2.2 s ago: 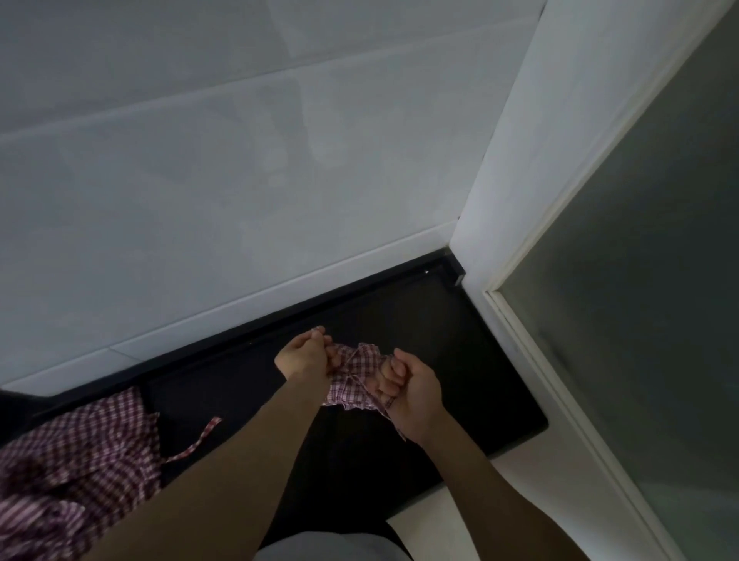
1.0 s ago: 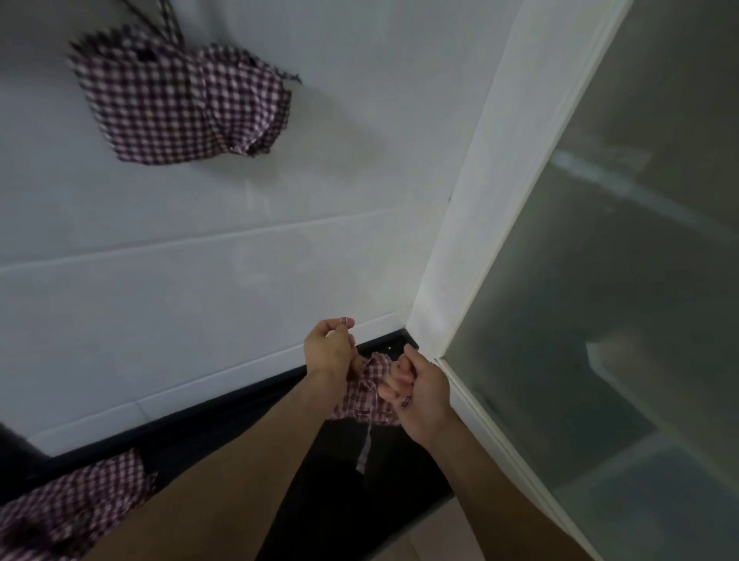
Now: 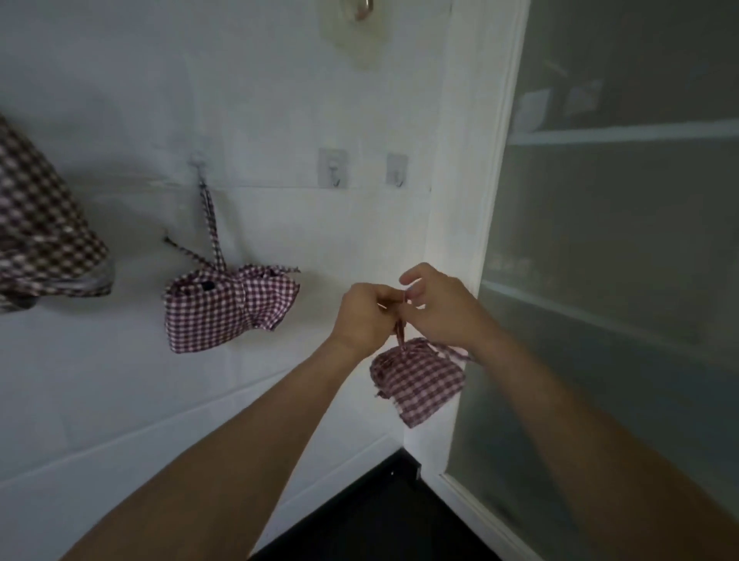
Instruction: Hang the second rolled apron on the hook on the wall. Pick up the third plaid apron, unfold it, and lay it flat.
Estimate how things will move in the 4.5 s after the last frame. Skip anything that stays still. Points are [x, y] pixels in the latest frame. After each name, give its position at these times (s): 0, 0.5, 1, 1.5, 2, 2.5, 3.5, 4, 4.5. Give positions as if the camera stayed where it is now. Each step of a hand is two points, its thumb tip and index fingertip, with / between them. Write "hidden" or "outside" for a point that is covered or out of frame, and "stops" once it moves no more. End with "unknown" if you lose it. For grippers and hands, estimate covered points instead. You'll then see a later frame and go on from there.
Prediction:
rolled red plaid apron: [418, 379] [366, 278] [349, 237] [357, 266] [360, 262] [353, 271] [334, 290] stops
left hand: [393, 312]/[398, 302] [351, 194]/[349, 196] [320, 165]/[322, 173] [335, 195]/[322, 212] [341, 290]/[344, 259] [355, 295]/[340, 280] [238, 521]/[222, 536] outside outside
right hand: [396, 304]/[402, 283] [351, 205]/[349, 203] [338, 170]/[344, 171] [342, 200]/[341, 196] [356, 293]/[349, 250] [349, 292]/[347, 261] [233, 553]/[235, 547] outside outside

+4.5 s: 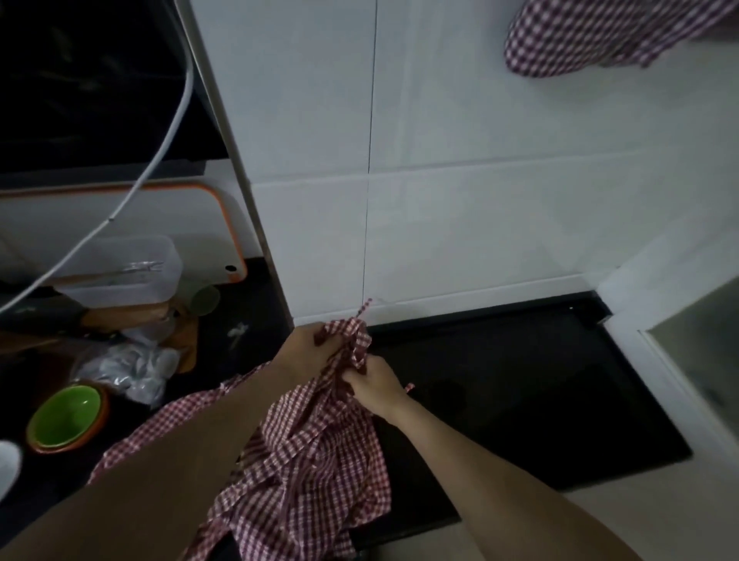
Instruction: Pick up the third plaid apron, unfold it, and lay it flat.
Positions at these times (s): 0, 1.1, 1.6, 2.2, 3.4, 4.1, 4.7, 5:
red plaid apron with cartoon patches: [314, 451] outside outside outside outside outside hidden hidden
left hand: [341, 337]/[339, 349] outside outside [722, 388]/[697, 387] [628, 381]/[623, 405] unknown
right hand: [338, 372]/[337, 377] outside unknown

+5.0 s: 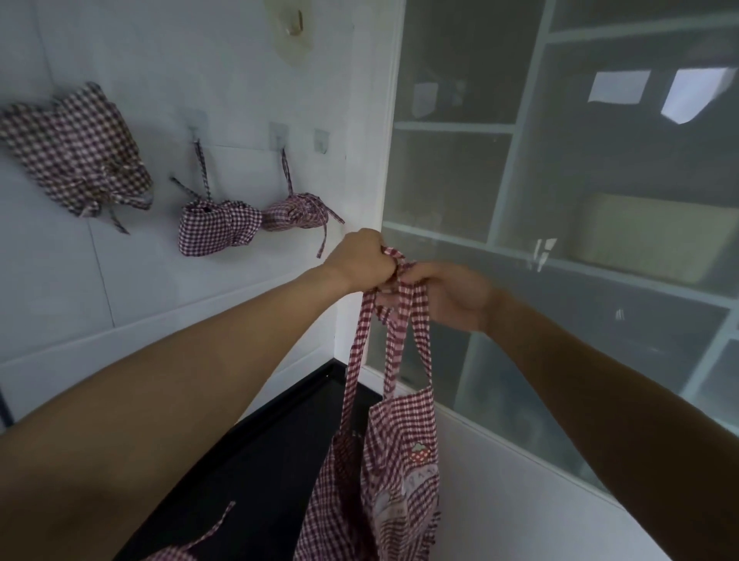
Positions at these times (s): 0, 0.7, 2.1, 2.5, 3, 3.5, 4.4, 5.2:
red plaid apron with cartoon patches: [379, 486] [427, 474] [503, 503] [450, 518] [425, 513] [449, 490] [457, 502] [431, 539]
left hand: [383, 260]/[383, 270] [377, 230]/[388, 265] [479, 509]/[467, 486] [438, 444]/[433, 457] [441, 403]/[436, 395] [390, 412]/[364, 415] [445, 430]/[441, 431] [413, 443]/[407, 458]
right hand: [397, 283]/[378, 290] [454, 258]/[455, 264] [494, 237]/[488, 247] [524, 325]/[519, 328] [441, 428]/[433, 404] [436, 411]/[425, 398] [449, 419]/[447, 411] [458, 434]/[453, 433]

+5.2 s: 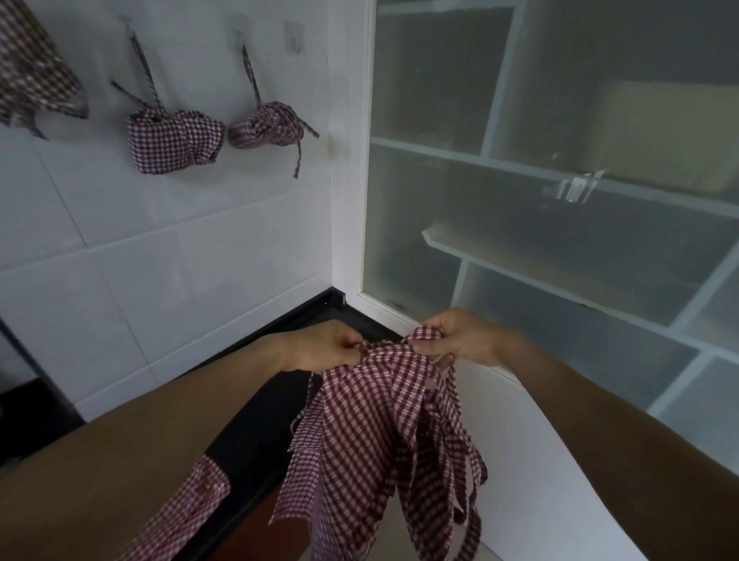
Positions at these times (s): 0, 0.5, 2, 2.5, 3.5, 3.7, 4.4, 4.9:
red plaid apron with cartoon patches: [375, 440] [366, 420] [409, 415] [364, 408] [348, 439] [350, 432] [345, 438] [324, 407]
left hand: [366, 357]/[359, 370] [364, 342]/[349, 359] [388, 326]/[382, 338] [378, 271]/[368, 287] [302, 303]/[299, 312] [287, 310]/[285, 327] [245, 304]/[253, 302] [319, 360]/[322, 369]
right hand: [411, 350]/[411, 350] [421, 319]/[436, 342] [397, 359]/[397, 330] [377, 332]/[393, 340] [354, 387]/[348, 376] [356, 389]/[352, 379] [359, 385]/[355, 373] [354, 361]/[334, 350]

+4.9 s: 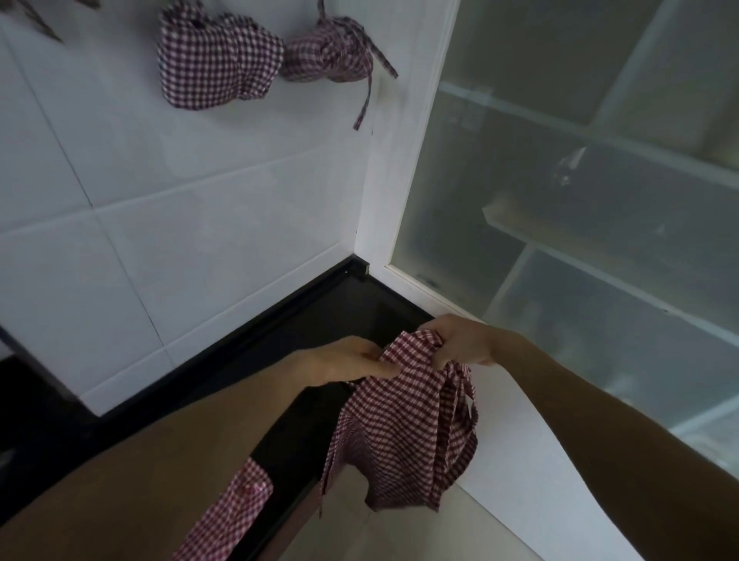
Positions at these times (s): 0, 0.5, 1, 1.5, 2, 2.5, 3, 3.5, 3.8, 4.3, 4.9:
red plaid apron with cartoon patches: [404, 422] [390, 431] [419, 415] [426, 418] [436, 398] [447, 380] [445, 375] [431, 383] [438, 360] [410, 381] [326, 411]
left hand: [404, 372]/[391, 373] [400, 358]/[391, 355] [429, 348]/[411, 385] [457, 349]/[454, 342] [441, 334]/[434, 328] [433, 288]/[438, 302] [450, 302]/[443, 292] [449, 300]/[440, 296] [421, 339]/[411, 341] [403, 362]/[391, 356] [262, 413]/[241, 416]
right hand: [436, 369]/[412, 355] [398, 335]/[405, 344] [433, 345]/[424, 331] [461, 333]/[458, 322] [456, 312]/[451, 296] [461, 297]/[462, 288] [452, 304]/[449, 294] [436, 294]/[443, 289] [433, 272]/[435, 260] [437, 252]/[441, 244] [376, 296]/[381, 297]

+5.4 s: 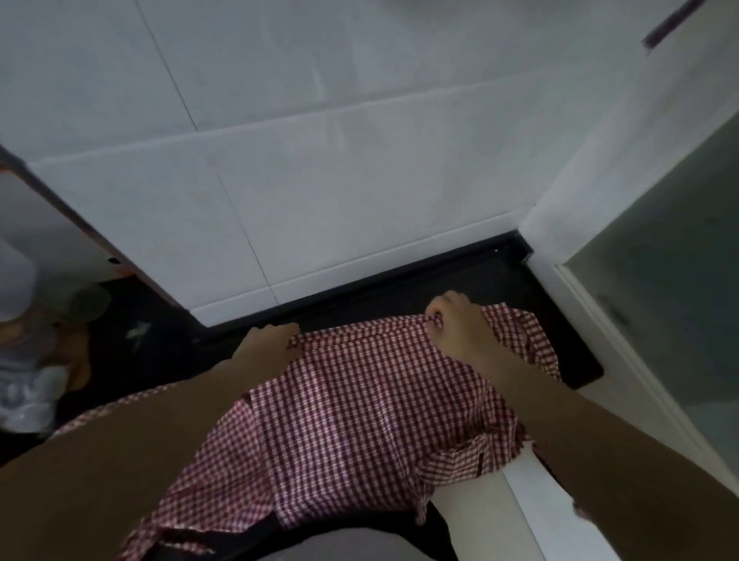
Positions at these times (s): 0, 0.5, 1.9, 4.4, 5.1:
red plaid apron with cartoon patches: [375, 411] [384, 416] [386, 412] [376, 405] [346, 417]
left hand: [301, 347]/[296, 348] [281, 374]/[272, 363] [282, 368]/[272, 375] [267, 423]/[247, 420] [214, 391]/[202, 393]
right hand: [432, 322]/[432, 311] [402, 341]/[403, 335] [390, 327]/[401, 315] [423, 404]/[433, 363] [393, 417]/[401, 366]

